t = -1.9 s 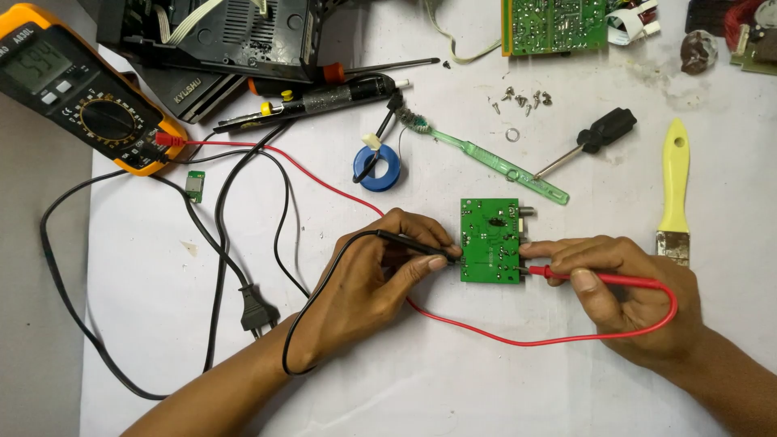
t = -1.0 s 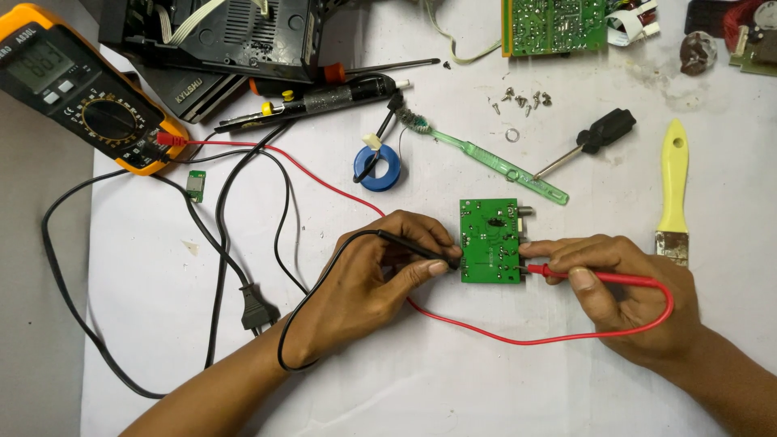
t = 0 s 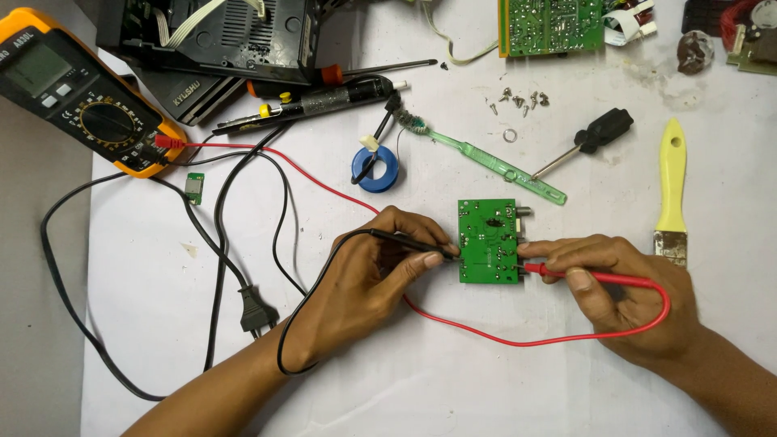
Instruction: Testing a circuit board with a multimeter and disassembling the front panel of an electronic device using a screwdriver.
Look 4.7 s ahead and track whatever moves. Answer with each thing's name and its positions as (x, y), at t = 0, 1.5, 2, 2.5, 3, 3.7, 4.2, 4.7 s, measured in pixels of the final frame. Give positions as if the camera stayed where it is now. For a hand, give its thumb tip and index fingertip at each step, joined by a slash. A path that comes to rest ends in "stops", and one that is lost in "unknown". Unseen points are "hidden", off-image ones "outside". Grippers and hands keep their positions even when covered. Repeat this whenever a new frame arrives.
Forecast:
red multimeter probe: (580, 276) (580, 258) (579, 260) (579, 260) (578, 259) (576, 260) (586, 248) (580, 251)
black multimeter probe: (410, 242) (410, 232) (410, 232) (410, 231) (406, 218) (410, 213) stops
left hand: (439, 254)/(435, 254) (439, 240)/(438, 235) (439, 241)/(440, 236) (441, 241)/(442, 236) (436, 226)/(442, 219) (438, 219)/(436, 210) stops
right hand: (573, 266)/(558, 268) (570, 257)/(559, 250) (568, 258)/(557, 250) (567, 256)/(555, 249) (568, 257)/(557, 248) (567, 259)/(556, 249) (579, 247)/(566, 235) (572, 248)/(560, 237)

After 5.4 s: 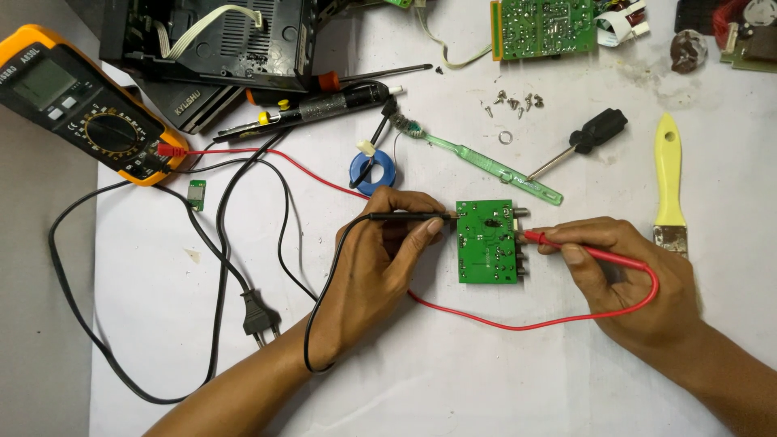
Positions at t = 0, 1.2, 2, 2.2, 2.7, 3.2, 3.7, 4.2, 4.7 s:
green circuit board with RCA jacks: (487, 242) (490, 241) (500, 243) (498, 244) (492, 239) (492, 239) (488, 247) (479, 267) (475, 278)
red multimeter probe: (577, 249) (575, 230) (583, 244) (577, 249) (572, 247) (568, 235) (563, 234) (561, 258) (532, 283)
black multimeter probe: (407, 216) (395, 228) (383, 239) (380, 239) (372, 242) (373, 242) (386, 235) (415, 254) (428, 287)
left hand: (434, 222)/(432, 215) (424, 228)/(423, 227) (412, 245)/(408, 237) (408, 244)/(404, 236) (400, 246)/(399, 237) (403, 246)/(403, 240) (410, 238)/(410, 236) (435, 262)/(436, 253) (471, 330)/(469, 256)
right hand: (569, 248)/(558, 237) (567, 244)/(537, 219) (576, 275)/(543, 255) (567, 280)/(541, 260) (566, 285)/(536, 258) (564, 276)/(535, 248) (556, 276)/(534, 242) (540, 307)/(529, 274) (522, 336)/(503, 301)

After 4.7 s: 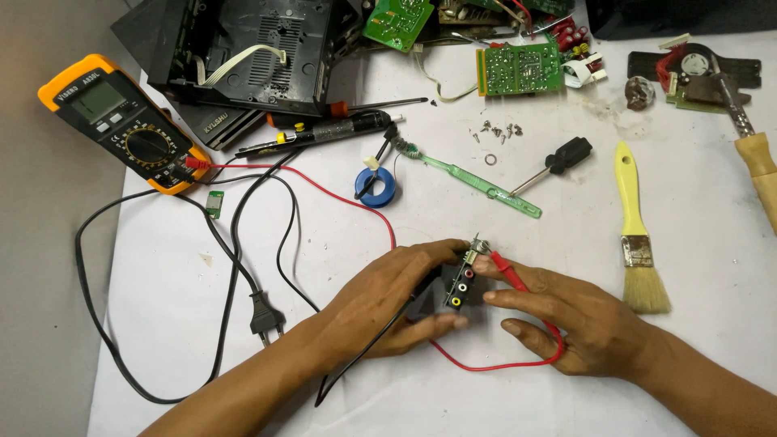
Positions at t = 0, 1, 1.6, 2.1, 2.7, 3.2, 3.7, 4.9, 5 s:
green circuit board with RCA jacks: (465, 276) (472, 273) (472, 265) (468, 261) (447, 238) (448, 236) (445, 238) (439, 244) (439, 244)
red multimeter probe: (515, 280) (561, 250) (558, 255) (552, 248) (541, 247) (537, 250) (527, 257) (519, 269) (520, 268)
black multimeter probe: (422, 284) (396, 281) (384, 296) (385, 280) (363, 266) (357, 266) stops
left hand: (461, 323)/(459, 256) (436, 284)/(459, 258) (431, 272)/(455, 260) (431, 275)/(444, 244) (415, 247)/(420, 213) (414, 245)/(421, 211) (408, 241)/(417, 207) (413, 249)/(415, 224) (413, 249)/(415, 224)
right hand: (507, 329)/(489, 296) (526, 290)/(530, 259) (524, 296)/(527, 265) (522, 290)/(522, 255) (518, 292)/(513, 254) (513, 299)/(507, 256) (508, 321)/(496, 270) (506, 328)/(490, 279) (505, 328)/(490, 279)

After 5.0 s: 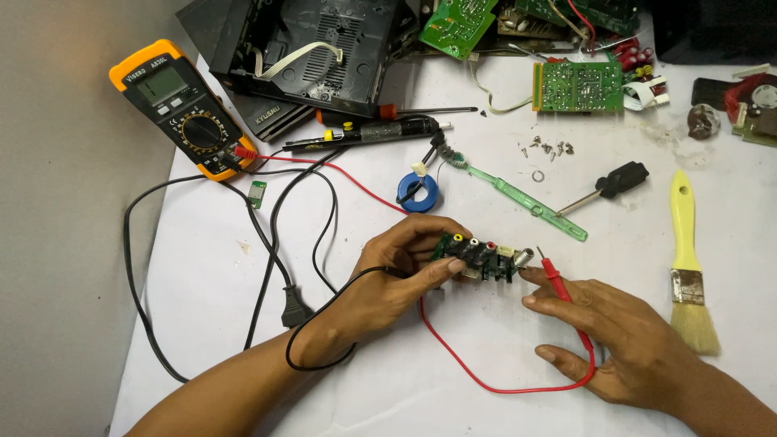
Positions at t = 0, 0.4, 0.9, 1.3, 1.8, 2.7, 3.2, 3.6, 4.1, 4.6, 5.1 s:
green circuit board with RCA jacks: (481, 260) (481, 251) (481, 265) (457, 252) (495, 265) (393, 275) stops
red multimeter probe: (563, 294) (572, 280) (575, 269) (591, 262) (568, 280) stops
black multimeter probe: (395, 271) (389, 274) (387, 294) (340, 343) (357, 323) (392, 280) (581, 383) (536, 302) (568, 249) stops
open black device chassis: (311, 42) (311, 42) (311, 42) (311, 42) (311, 42) (311, 42) (311, 42) (311, 42) (319, 27) outside (442, 26)
black-handled screwdriver: (611, 186) (611, 186) (611, 186) (611, 186) (611, 186) (611, 186) (611, 186) (611, 186) (611, 186) (617, 182) (632, 184)
left hand: (458, 264)/(461, 238) (454, 249)/(460, 225) (461, 259)/(464, 236) (433, 271)/(444, 229) (391, 325)/(426, 229) (400, 244)/(408, 228) (476, 320)/(517, 327) (397, 176)/(432, 152) (253, 4)/(237, 22) outside/(205, 17) (456, 131)/(473, 154)
right hand: (540, 353)/(531, 302) (545, 333)/(537, 285) (560, 300)/(549, 265) (592, 277)/(563, 251) (521, 293)/(527, 258) (594, 290)/(537, 261) (565, 311)/(558, 275) (580, 297)/(559, 289) (598, 286)/(587, 261) (646, 218)/(642, 176) (650, 203)/(628, 170)

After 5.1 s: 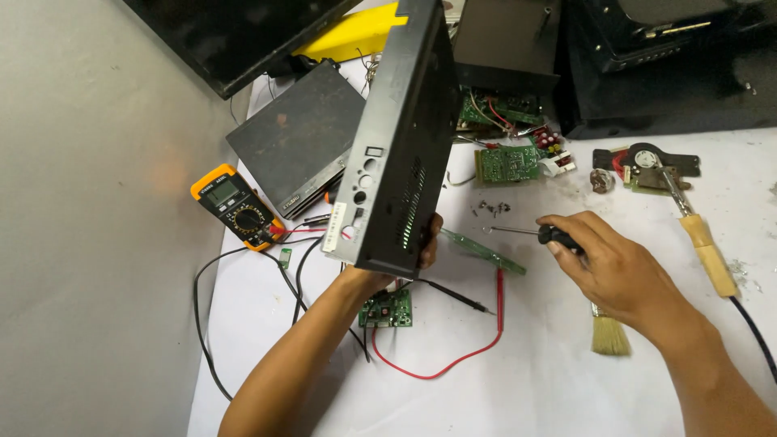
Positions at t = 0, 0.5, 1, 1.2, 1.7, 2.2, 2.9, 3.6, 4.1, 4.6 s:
open black device chassis: (403, 146) (397, 172) (403, 185) (402, 182) (401, 181) (404, 182) stops
black-handled screwdriver: (546, 234) (495, 267) (490, 272) (488, 274) (488, 273) (490, 275) (492, 269) stops
left hand: (416, 213)/(431, 225) (424, 229)/(434, 249) (426, 255)/(459, 262) (422, 253)/(458, 259) (417, 246)/(456, 251) (410, 246)/(453, 247) (415, 235)/(450, 242) (404, 236)/(448, 240) (411, 237)/(453, 245) (399, 236)/(445, 246)
right hand: (555, 248)/(543, 225) (489, 277)/(489, 260) (478, 277)/(482, 260) (477, 280)/(479, 265) (478, 277)/(480, 263) (479, 279)/(483, 266) (479, 275)/(472, 263) (471, 277)/(469, 254) (477, 269)/(482, 254) (473, 274)/(478, 248)

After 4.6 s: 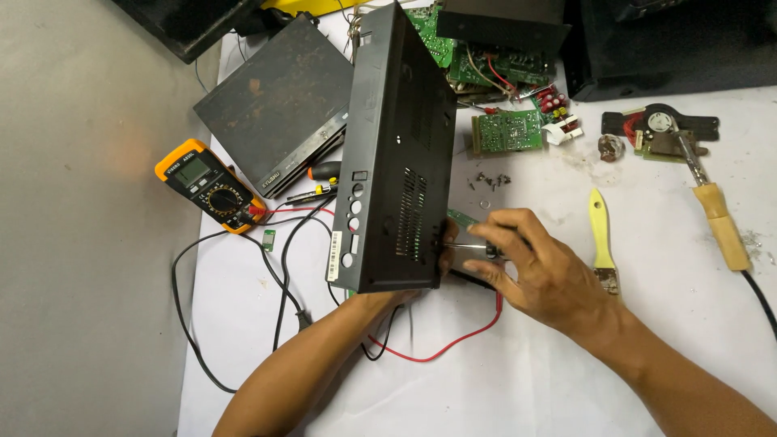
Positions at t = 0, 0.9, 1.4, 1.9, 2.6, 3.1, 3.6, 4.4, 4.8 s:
open black device chassis: (398, 152) (398, 147) (396, 146) (404, 150) (401, 163) (399, 184) (422, 204) (426, 210) (432, 209)
black-handled screwdriver: (494, 249) (499, 254) (504, 249) (507, 246) (541, 208) (578, 180) (600, 183) (599, 184) (590, 188)
left hand: (391, 216)/(440, 224) (407, 215)/(450, 229) (402, 218)/(443, 232) (404, 229)/(443, 241) (396, 241)/(428, 252) (410, 241)/(442, 250) (420, 247)/(453, 256) (419, 255)/(453, 262) (417, 257)/(452, 264)
right hand: (472, 260)/(477, 231) (483, 268)/(484, 238) (485, 257)/(482, 245) (480, 251)/(483, 239) (532, 219)/(535, 205) (568, 178)/(562, 161) (584, 172)/(582, 163) (579, 174)/(575, 167) (576, 179)/(578, 182)

